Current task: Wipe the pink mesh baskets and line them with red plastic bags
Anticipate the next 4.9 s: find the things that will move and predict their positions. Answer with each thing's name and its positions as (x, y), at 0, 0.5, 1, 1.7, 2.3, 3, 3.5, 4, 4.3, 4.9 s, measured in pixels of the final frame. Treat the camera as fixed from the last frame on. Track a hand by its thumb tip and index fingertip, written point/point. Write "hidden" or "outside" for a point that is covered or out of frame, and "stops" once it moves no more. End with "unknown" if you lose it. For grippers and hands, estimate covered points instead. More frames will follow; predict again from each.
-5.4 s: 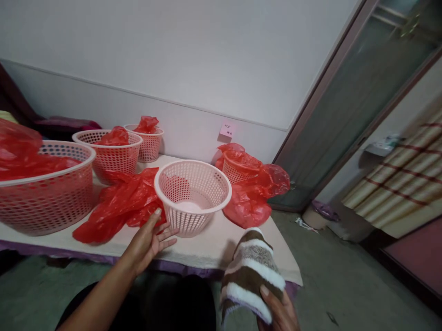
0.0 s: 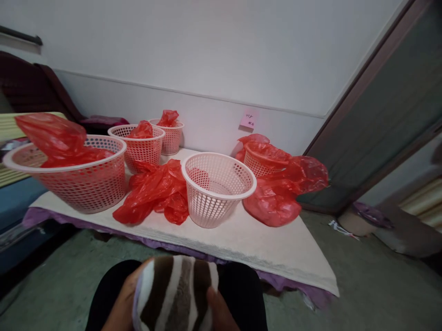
pink mesh basket: (216, 188) (216, 188) (216, 191) (226, 253) (224, 250) (204, 233) (193, 224) (194, 248) (193, 235) (192, 214)
brown and white striped cloth: (177, 294) (227, 283) (256, 286) (276, 217) (289, 234) (268, 249) (243, 262) (269, 263) (267, 254) (235, 265)
right hand: (209, 286)/(192, 279) (248, 277)/(241, 266) (284, 288)/(278, 277) (266, 249)/(265, 214) (280, 233)/(286, 223) (260, 239)/(264, 232) (246, 249)/(252, 236) (256, 256)/(263, 251) (258, 247)/(267, 237) (238, 254)/(248, 240)

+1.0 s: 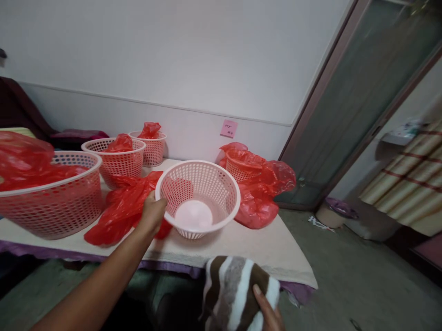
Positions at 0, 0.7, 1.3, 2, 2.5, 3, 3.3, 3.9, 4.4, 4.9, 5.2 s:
pink mesh basket: (197, 200) (205, 262) (204, 259) (184, 244) (174, 236) (175, 262) (173, 248) (173, 226) (182, 242) (173, 225) (186, 232)
brown and white striped cloth: (237, 291) (241, 219) (261, 234) (244, 251) (222, 268) (245, 265) (243, 256) (214, 273) (234, 272) (206, 278) (225, 277)
left hand: (171, 194)/(170, 189) (200, 258)/(215, 235) (173, 256)/(179, 233) unknown
right hand: (261, 288)/(258, 279) (234, 251)/(230, 218) (253, 235)/(259, 224) (236, 243)/(241, 236) (223, 254)/(232, 241) (233, 260)/(240, 254) (233, 251)/(244, 240) (215, 261)/(227, 245) (230, 262)/(246, 246) (206, 264)/(213, 248) (221, 268)/(226, 252)

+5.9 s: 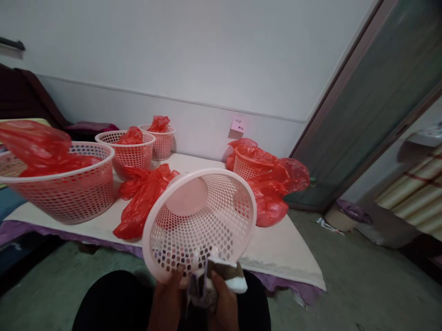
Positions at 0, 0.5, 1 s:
pink mesh basket: (198, 225) (193, 233) (200, 239)
brown and white striped cloth: (216, 279) (237, 270) (252, 267)
left hand: (184, 262)/(185, 258) (169, 263)/(161, 251) (172, 270)/(167, 260)
right hand: (213, 268)/(211, 265) (231, 260)/(250, 249) (250, 256)/(265, 247)

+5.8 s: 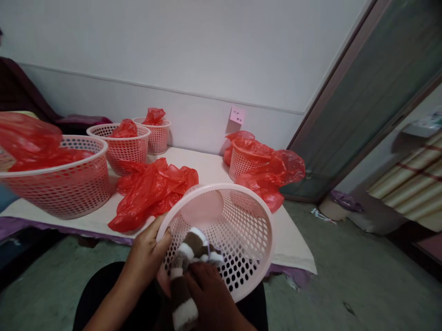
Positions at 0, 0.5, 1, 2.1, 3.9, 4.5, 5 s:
pink mesh basket: (218, 237) (218, 245) (219, 253) (226, 253) (232, 259) (229, 250) (227, 252)
brown and white striped cloth: (188, 268) (181, 264) (190, 244) (186, 258) (199, 245) (186, 278) (183, 270)
left hand: (170, 227)/(175, 214) (164, 249)/(172, 240) (170, 255)/(176, 238) (172, 253)/(174, 245) (180, 260)/(188, 245) (178, 232)/(182, 227) (173, 248)/(176, 240)
right hand: (184, 306)/(180, 275) (174, 280)/(171, 265) (190, 248)/(189, 246) (186, 267)/(185, 260) (198, 240)/(194, 233) (183, 312)/(184, 291) (178, 293)/(174, 279)

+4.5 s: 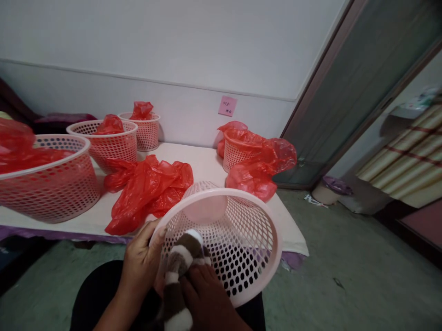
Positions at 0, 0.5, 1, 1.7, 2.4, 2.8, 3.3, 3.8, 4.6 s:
pink mesh basket: (218, 242) (217, 243) (224, 255) (221, 248) (221, 249) (223, 247) (227, 257) (232, 253) (223, 245)
brown and white striped cloth: (180, 271) (174, 265) (176, 272) (179, 281) (182, 280) (180, 278) (187, 253) (189, 262) (193, 279)
left hand: (165, 228)/(170, 222) (160, 244)/(165, 236) (173, 256)/(181, 241) (167, 238)/(174, 228) (169, 226)/(174, 219) (168, 231)/(172, 226) (166, 240)/(174, 240) (182, 249)/(188, 236) (174, 220)/(179, 215)
right hand: (177, 304)/(177, 284) (169, 287)/(165, 274) unknown

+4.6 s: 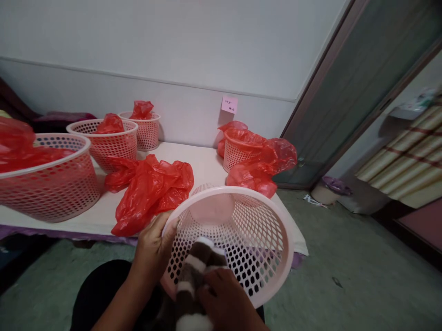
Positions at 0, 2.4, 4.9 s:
pink mesh basket: (224, 244) (217, 243) (214, 248)
brown and white striped cloth: (194, 278) (182, 256) (184, 254)
left hand: (176, 220)/(180, 215) (165, 243)/(172, 233) (168, 239)/(175, 228)
right hand: (198, 292)/(202, 292) (168, 268)/(167, 243) (181, 272)/(179, 265)

